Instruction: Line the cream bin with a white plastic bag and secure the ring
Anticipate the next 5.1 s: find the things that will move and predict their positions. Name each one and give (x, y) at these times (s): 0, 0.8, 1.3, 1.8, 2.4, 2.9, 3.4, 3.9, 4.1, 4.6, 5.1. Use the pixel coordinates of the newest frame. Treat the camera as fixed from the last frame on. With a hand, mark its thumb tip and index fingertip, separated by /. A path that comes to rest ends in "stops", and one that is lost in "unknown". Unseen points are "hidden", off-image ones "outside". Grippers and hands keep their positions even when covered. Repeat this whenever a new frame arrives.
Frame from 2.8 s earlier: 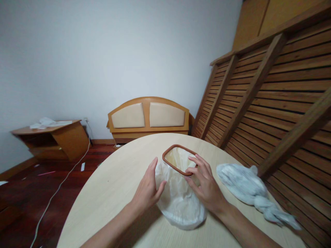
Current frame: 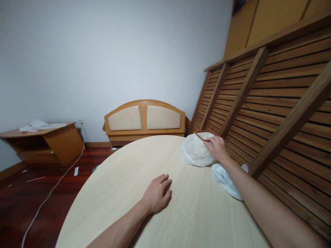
cream plastic bin: (203, 147) (205, 147) (205, 147) (205, 147) (203, 145) (175, 159) (174, 171) (172, 169) (172, 169) (168, 168) (168, 169)
brown bin ring: (205, 136) (208, 136) (208, 136) (208, 136) (207, 137) (177, 148) (178, 173) (181, 171) (182, 169) (184, 166) (185, 166)
white plastic bag: (199, 150) (202, 150) (202, 150) (202, 150) (196, 151) (172, 166) (168, 175) (164, 170) stops
left hand: (170, 192)/(172, 181) (173, 186)/(173, 175) (171, 185)/(173, 175) (170, 184)/(172, 175) (170, 184)/(172, 175) (166, 171)/(155, 155) (175, 190)/(159, 159) (179, 187)/(168, 164) (177, 184)/(170, 164) (175, 180)/(166, 161) (175, 182)/(166, 162)
right hand: (204, 142)/(205, 141) (174, 184)/(174, 172) (175, 184)/(174, 172) (176, 182)/(174, 172) (201, 143)/(202, 138) (182, 161)/(181, 162) (189, 186)/(188, 185) (178, 189)/(177, 184) (177, 183)/(180, 186) (182, 178)/(185, 182) (183, 176)/(185, 179)

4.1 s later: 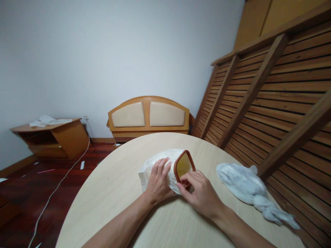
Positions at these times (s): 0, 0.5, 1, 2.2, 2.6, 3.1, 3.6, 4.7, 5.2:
cream plastic bin: (174, 168) (170, 167) (170, 168) (172, 168) (165, 163) (157, 157) stops
brown bin ring: (185, 170) (187, 167) (189, 168) (201, 175) (199, 183) (206, 186) (207, 191) stops
white plastic bag: (165, 168) (165, 166) (166, 167) (165, 166) (163, 165) (161, 164) (158, 164) (165, 155) (163, 158)
right hand: (179, 184)/(182, 187) (185, 179)/(187, 184) (186, 177)/(188, 180) (187, 179)/(199, 149) (188, 185)/(189, 160) (185, 185)/(183, 170) (181, 176)/(179, 178) (193, 168)/(190, 168) (188, 174)/(184, 174)

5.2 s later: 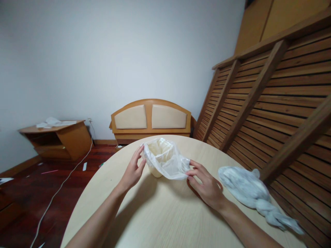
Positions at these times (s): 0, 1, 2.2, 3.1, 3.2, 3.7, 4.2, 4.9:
cream plastic bin: (158, 160) (164, 160) (182, 174) (182, 171) (181, 170) (166, 159) (163, 158) (166, 162)
white plastic bag: (165, 159) (176, 177) (190, 195) (191, 194) (191, 193) (181, 180) (173, 175) (179, 178)
left hand: (146, 159)/(145, 146) (158, 175)/(161, 173) (172, 201)/(176, 199) (172, 195)/(175, 196) (172, 194)/(175, 194) (160, 174)/(163, 174) (151, 167)/(157, 164) (153, 169)/(156, 154)
right hand: (190, 175)/(186, 175) (200, 164)/(197, 164) (191, 172)/(186, 171) (203, 161)/(204, 156) (205, 163)/(204, 155) (203, 167)/(202, 161) (195, 172)/(189, 172) (202, 166)/(200, 167)

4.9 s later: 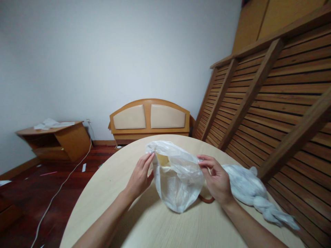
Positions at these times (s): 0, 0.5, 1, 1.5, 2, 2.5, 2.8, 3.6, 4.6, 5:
cream plastic bin: (164, 161) (165, 160) (167, 158) (172, 162) (173, 168) (175, 171) (176, 171) (173, 168) (158, 164) (141, 160)
white plastic bag: (177, 176) (181, 179) (173, 174) (176, 169) (196, 175) (208, 171) (204, 174) (205, 176) (178, 176) (176, 173)
left hand: (152, 168)/(154, 153) (154, 169)/(152, 157) (161, 176)/(164, 163) (169, 186)/(181, 180) (164, 181)/(164, 163) (168, 180)/(168, 165) (168, 181)/(170, 165) (167, 182)/(168, 165) (149, 165)/(149, 160) (134, 152)/(130, 160)
right hand: (200, 164)/(198, 165) (204, 162)/(204, 163) (182, 183)/(182, 174) (182, 181)/(179, 179) (199, 165)/(200, 163) (221, 153)/(226, 153) (207, 158)/(206, 155) (185, 176)/(189, 154) (185, 188)/(179, 165) (190, 174)/(186, 174)

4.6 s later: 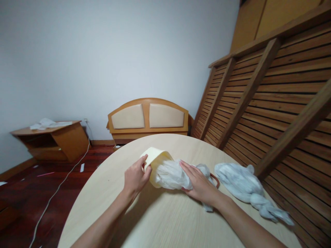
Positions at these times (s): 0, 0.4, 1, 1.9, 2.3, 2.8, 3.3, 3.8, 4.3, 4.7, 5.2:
cream plastic bin: (156, 164) (140, 160) stops
white plastic bag: (177, 176) (174, 172) (177, 171) (177, 191) (174, 178) (175, 178) (178, 180) (167, 184) (112, 156) (120, 171) (119, 171)
white plastic bag: (245, 187) (245, 187) (245, 187) (245, 187) (245, 187) (245, 187) (245, 187) (245, 187) (236, 184) (230, 182) (221, 174)
left hand: (147, 165)/(148, 159) (132, 152)/(128, 160) (127, 147)/(127, 150) (160, 184)/(172, 168) (144, 175)/(151, 174) (159, 192)/(166, 179) (178, 196)/(166, 162) (164, 177)/(159, 159) (112, 155)/(103, 145) (118, 156)/(112, 149) (151, 167)/(150, 152)
right hand: (184, 187)/(178, 164) (188, 174)/(184, 173) (188, 172)/(184, 168) (183, 194)/(174, 179) (200, 178)/(187, 171) (185, 196)/(175, 169) (182, 181)/(181, 162) (179, 186)/(175, 167) (218, 165)/(228, 162) (214, 169)/(223, 159) (214, 151)/(219, 145)

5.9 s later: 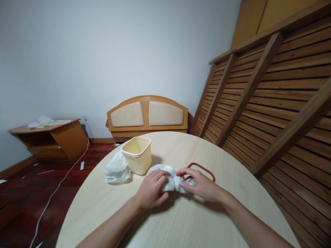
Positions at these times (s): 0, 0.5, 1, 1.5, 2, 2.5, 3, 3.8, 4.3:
white plastic bag: (170, 179) (167, 180) (163, 180) (164, 178) (165, 179) (165, 177) (178, 185) (171, 182) (184, 185)
left hand: (165, 192)/(170, 185) (172, 190)/(172, 178) (163, 180)/(165, 178) (170, 184)/(168, 181) (166, 175)/(165, 179) (164, 170)/(159, 162) (176, 189)/(174, 174) (168, 185)/(164, 182) (172, 191)/(172, 173)
right hand: (180, 184)/(175, 176) (169, 177)/(169, 168) (171, 186)/(170, 177) (175, 188)/(174, 190) (178, 186)/(175, 188) (180, 180)/(178, 175) (184, 182)/(181, 171) (173, 183)/(170, 181) (178, 187)/(181, 189)

